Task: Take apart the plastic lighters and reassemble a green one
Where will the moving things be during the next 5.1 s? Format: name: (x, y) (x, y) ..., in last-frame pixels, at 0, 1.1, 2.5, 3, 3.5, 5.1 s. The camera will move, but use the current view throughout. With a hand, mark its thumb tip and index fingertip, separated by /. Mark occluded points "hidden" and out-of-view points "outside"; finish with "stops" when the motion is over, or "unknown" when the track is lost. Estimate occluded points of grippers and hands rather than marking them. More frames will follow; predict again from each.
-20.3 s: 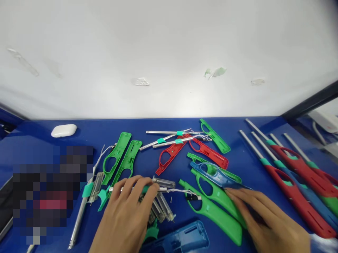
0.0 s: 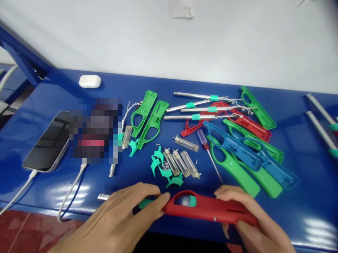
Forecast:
red lighter outer shell: (206, 208) (211, 204) (205, 221) (224, 218) (248, 213) (261, 215)
red lighter shell half: hidden (203, 216) (193, 192) (189, 193) (184, 193) (188, 192)
clear fuel tank: hidden hidden (213, 210) (204, 210) (201, 217) (203, 222)
teal lighter trigger: (192, 201) (191, 199) (180, 201) (177, 200) (174, 199) (174, 199)
left hand: (147, 212)/(168, 199) (162, 210)/(172, 198) (131, 213)/(162, 202) unknown

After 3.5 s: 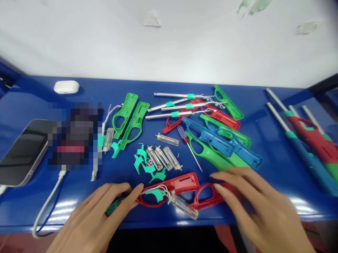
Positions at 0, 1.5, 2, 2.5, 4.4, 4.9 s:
red lighter outer shell: (219, 193) (229, 193) stops
clear fuel tank: (184, 206) (183, 209) (195, 196) (181, 182) (185, 162) (187, 158)
metal nozzle tube with wires: hidden (89, 207) (86, 208) (81, 204) hidden (83, 205)
left hand: (109, 213)/(138, 189) (147, 197)/(166, 197) (149, 197)/(164, 190) (154, 173)/(160, 180) unknown
right hand: (224, 188)/(216, 179) (202, 212)/(188, 214) (210, 204)/(194, 198) (191, 183)/(181, 182) (201, 162)/(197, 159) (184, 187)/(175, 178)

